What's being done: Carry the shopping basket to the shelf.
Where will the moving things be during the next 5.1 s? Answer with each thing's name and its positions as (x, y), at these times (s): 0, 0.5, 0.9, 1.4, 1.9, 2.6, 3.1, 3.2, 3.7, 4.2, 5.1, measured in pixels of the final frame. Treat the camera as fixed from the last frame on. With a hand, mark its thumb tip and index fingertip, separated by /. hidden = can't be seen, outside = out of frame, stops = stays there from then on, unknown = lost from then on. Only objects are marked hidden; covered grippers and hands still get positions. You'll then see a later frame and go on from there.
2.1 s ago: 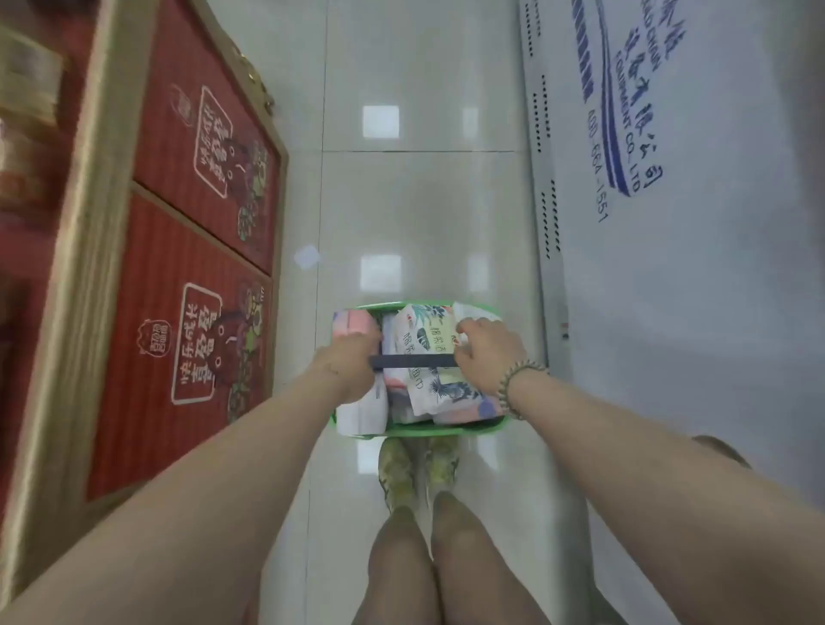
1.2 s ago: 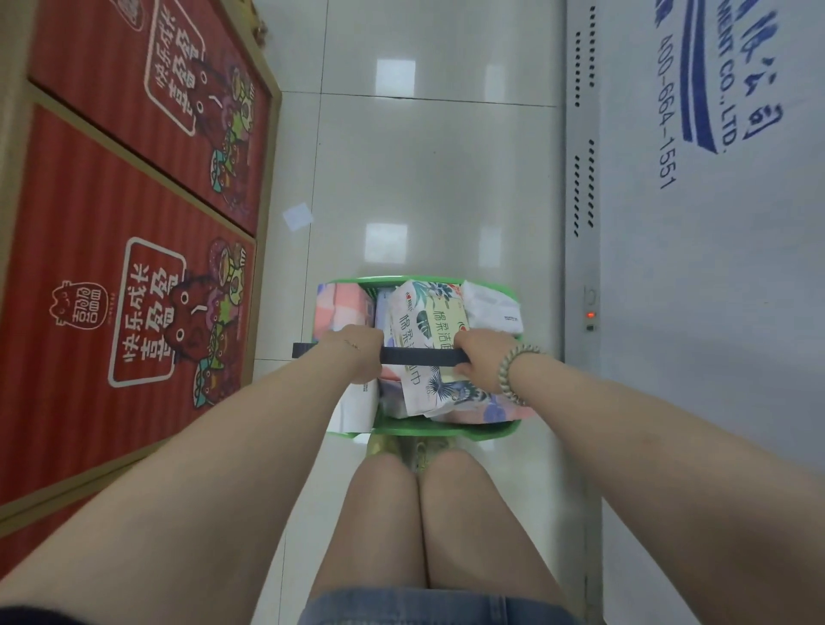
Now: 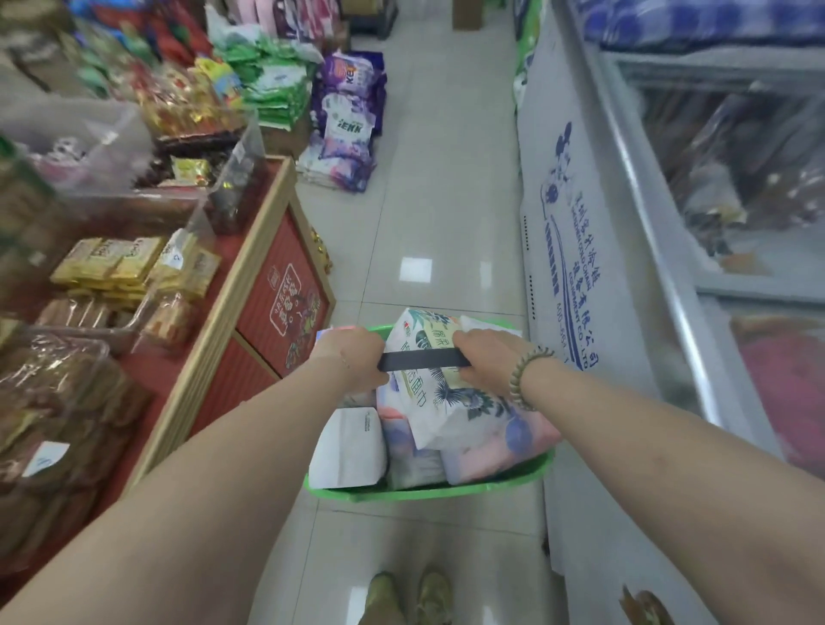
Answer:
green shopping basket: (429, 415) (409, 329) (399, 241) (431, 153) (449, 87) (430, 30) outside outside outside outside outside
leaf-print tissue pack with pale green face: (438, 379) (429, 294) (421, 217) (450, 134) (465, 75) (448, 26) outside outside outside outside outside
white tissue pack with green lettering: (348, 448) (324, 345) (321, 244) (368, 149) (395, 83) (386, 21) outside outside outside outside outside
left hand: (377, 363)/(369, 364) (360, 255)/(353, 258) (362, 176)/(358, 180) (395, 94)/(391, 99) (415, 39)/(411, 44) outside/(407, 4) outside outside outside outside outside
right hand: (462, 357)/(465, 355) (441, 249)/(451, 247) (439, 181)/(448, 178) (465, 94)/(471, 93) (479, 35)/(483, 34) outside outside outside outside outside outside

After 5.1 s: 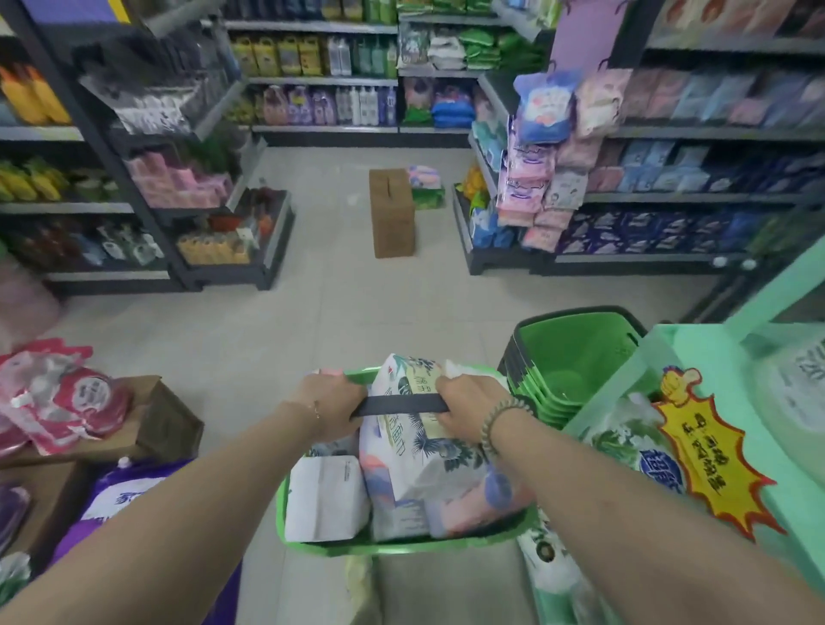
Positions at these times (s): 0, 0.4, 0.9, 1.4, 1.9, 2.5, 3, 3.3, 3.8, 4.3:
green shopping basket: (407, 466) (395, 343) (392, 244) (405, 193) (404, 165) (428, 158) (450, 163) (454, 163) (451, 165) (450, 174)
leaf-print tissue pack with pale green face: (425, 429) (409, 309) (406, 226) (415, 180) (417, 157) (439, 155) (457, 163) (462, 163) (459, 168) (455, 178)
white tissue pack with green lettering: (326, 497) (331, 348) (340, 248) (363, 196) (369, 164) (400, 151) (423, 154) (433, 150) (445, 151) (451, 158)
left hand: (355, 405)/(351, 405) (361, 289)/(357, 290) (367, 213)/(364, 215) (382, 172)/(381, 175) (393, 147)/(392, 150) (425, 145)/(427, 146) (444, 156)/(450, 158) (454, 155)/(459, 157) (460, 160)/(466, 162) (463, 169)/(467, 172)
right hand: (439, 398)/(446, 398) (418, 289)/(429, 286) (415, 209)/(422, 209) (423, 167)/(428, 169) (427, 153)/(431, 154) (450, 155)/(452, 154) (462, 166)/(462, 165) (465, 167)/(465, 168) (457, 173)/(455, 172) (449, 181)/(447, 180)

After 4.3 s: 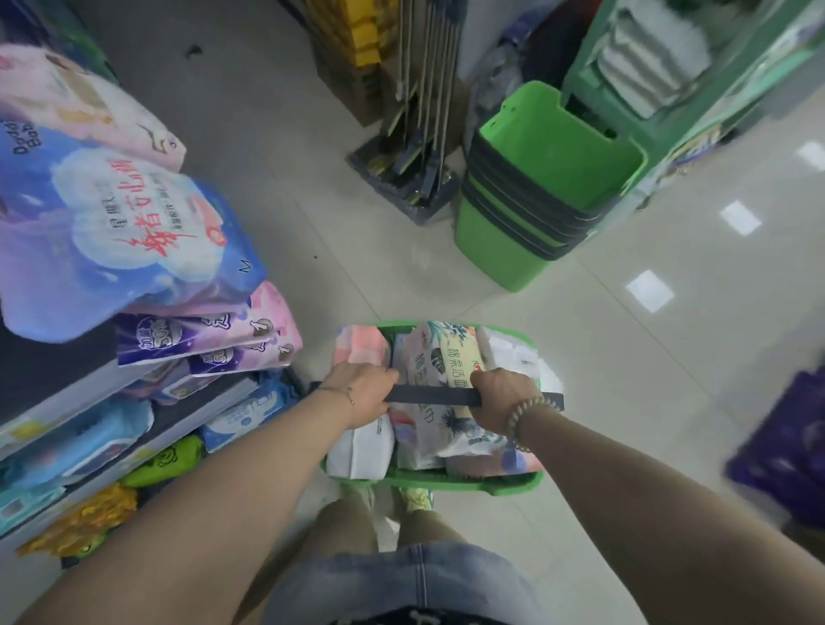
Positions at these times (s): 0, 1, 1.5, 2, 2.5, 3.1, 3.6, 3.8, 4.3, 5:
green shopping basket: (436, 410) (419, 422) (418, 450) (383, 475) (347, 501) (347, 508) (350, 489) (356, 490) (359, 481) (348, 495)
leaf-print tissue pack with pale green face: (449, 389) (456, 416) (448, 443) (429, 464) (395, 487) (380, 501) (380, 483) (390, 487) stops
white tissue pack with green lettering: (361, 450) (348, 400) (347, 422) (322, 434) (295, 456) (293, 476) (304, 470) (313, 472) stops
left hand: (390, 396)/(388, 386) (408, 371)/(410, 367) (404, 403)/(410, 395) (387, 421)/(392, 411) (353, 441)/(360, 436) (339, 458)/(348, 456) (344, 450)/(352, 449) (355, 463)/(362, 457) (364, 478)/(358, 454) (363, 482)/(360, 453)
right hand: (476, 391)/(478, 395) (477, 437)/(477, 441) (467, 475)/(466, 476) (435, 501)/(440, 507) (398, 530)/(401, 531) (378, 539)/(379, 541) (376, 522)/(377, 519) (382, 527)/(388, 525) (388, 505)/(392, 517) (388, 501)/(394, 514)

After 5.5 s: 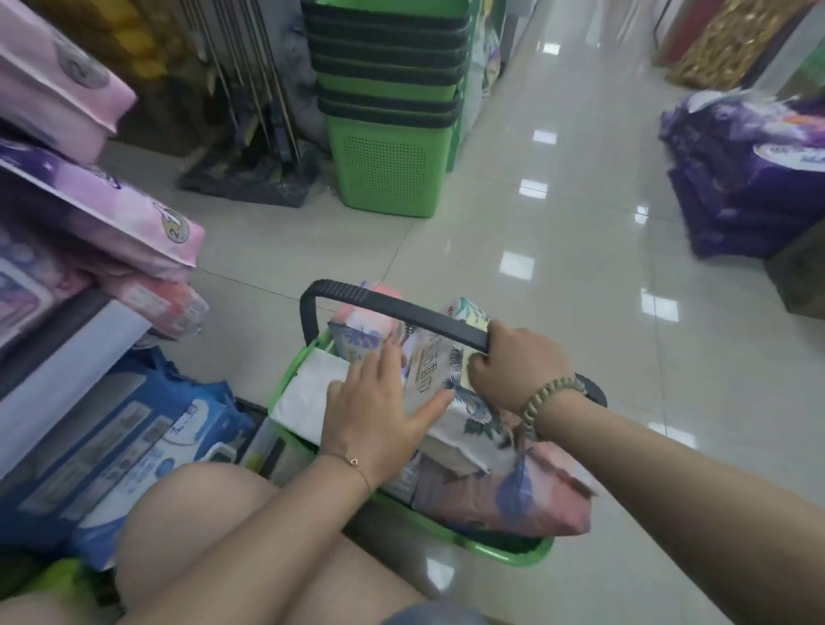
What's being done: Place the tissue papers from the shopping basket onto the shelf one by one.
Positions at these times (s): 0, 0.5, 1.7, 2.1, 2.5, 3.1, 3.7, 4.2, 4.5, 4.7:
green shopping basket: (423, 436) (446, 445) outside stops
leaf-print tissue pack with pale green face: (454, 393) (450, 395) (268, 322) (204, 263) (109, 185) outside hidden hidden outside outside
left hand: (451, 386)/(399, 356) (470, 389)/(427, 365) (252, 378)/(236, 352) (353, 377)/(216, 351) (102, 370)/outside unknown
right hand: (480, 344)/(494, 349) (487, 344)/(474, 315) (256, 319)/(318, 329) (176, 405)/(286, 261) (171, 351)/(162, 124) unknown

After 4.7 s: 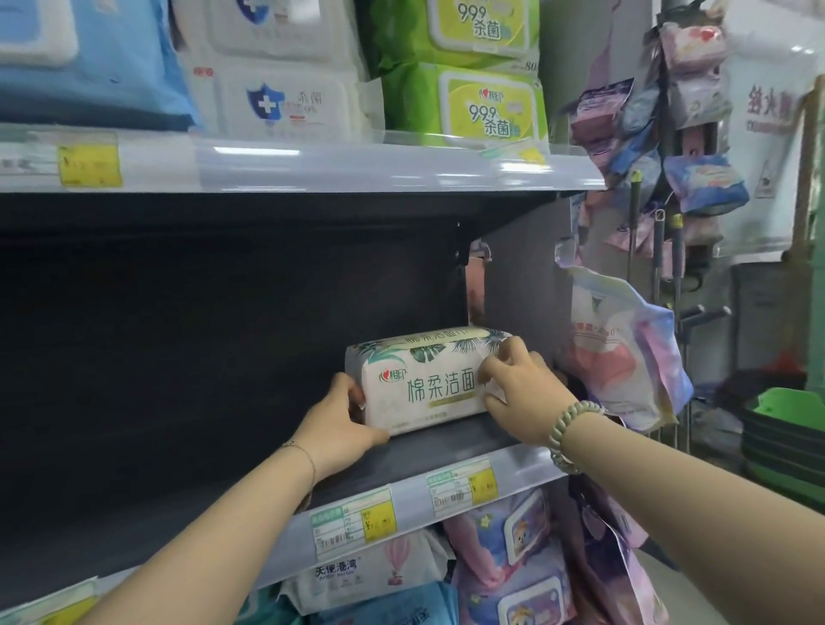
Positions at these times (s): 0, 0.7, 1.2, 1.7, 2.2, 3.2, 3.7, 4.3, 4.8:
leaf-print tissue pack with pale green face: (429, 380) (431, 365) (424, 360) (423, 351) stops
left hand: (389, 437)/(363, 406) (398, 413)/(380, 383) (405, 394)/(400, 377) (514, 433)/(512, 405) (682, 593)/(686, 553) outside outside outside outside/(562, 561)
right hand: (487, 387)/(484, 373) (442, 385)/(440, 369) (460, 368)/(457, 356) (540, 431)/(553, 413) (717, 573)/(729, 547) outside outside outside outside

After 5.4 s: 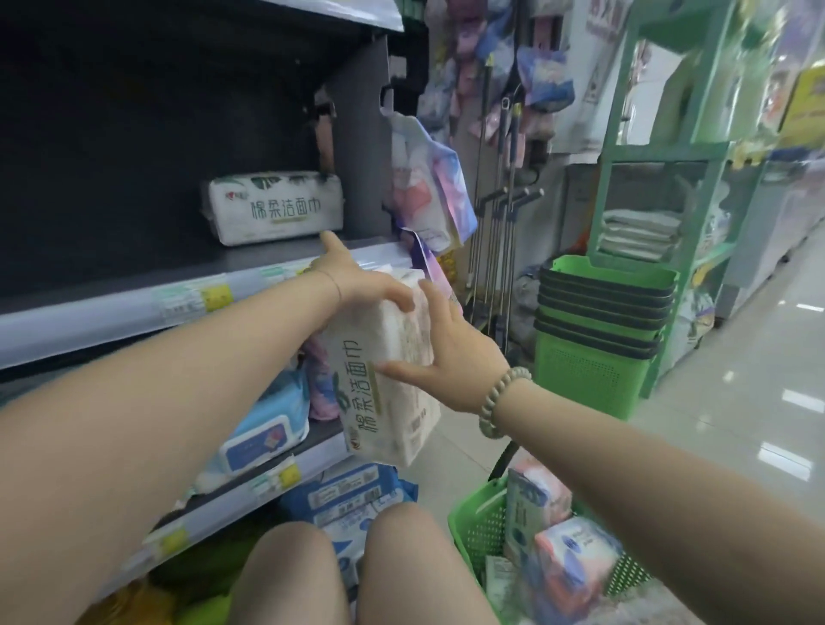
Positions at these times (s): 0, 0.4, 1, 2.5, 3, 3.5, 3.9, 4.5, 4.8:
white tissue pack with green lettering: (383, 367) (325, 325) (307, 238) (287, 207) (279, 199) (283, 208) (283, 208) (283, 208) hidden
left hand: (410, 297)/(324, 235) (395, 248)/(325, 189) (336, 259)/(283, 188) (254, 225)/(258, 219) (276, 242)/(274, 235) (382, 312)/(382, 295) (472, 407)/(477, 381) (538, 511)/(542, 483) (551, 553)/(550, 524)
right hand: (376, 361)/(417, 275) (320, 294)/(372, 207) (363, 196)/(398, 203) (340, 223)/(337, 223) (339, 231)/(337, 231) (412, 301)/(421, 297) (504, 409)/(512, 404) (572, 504)/(575, 502) (600, 566)/(597, 545)

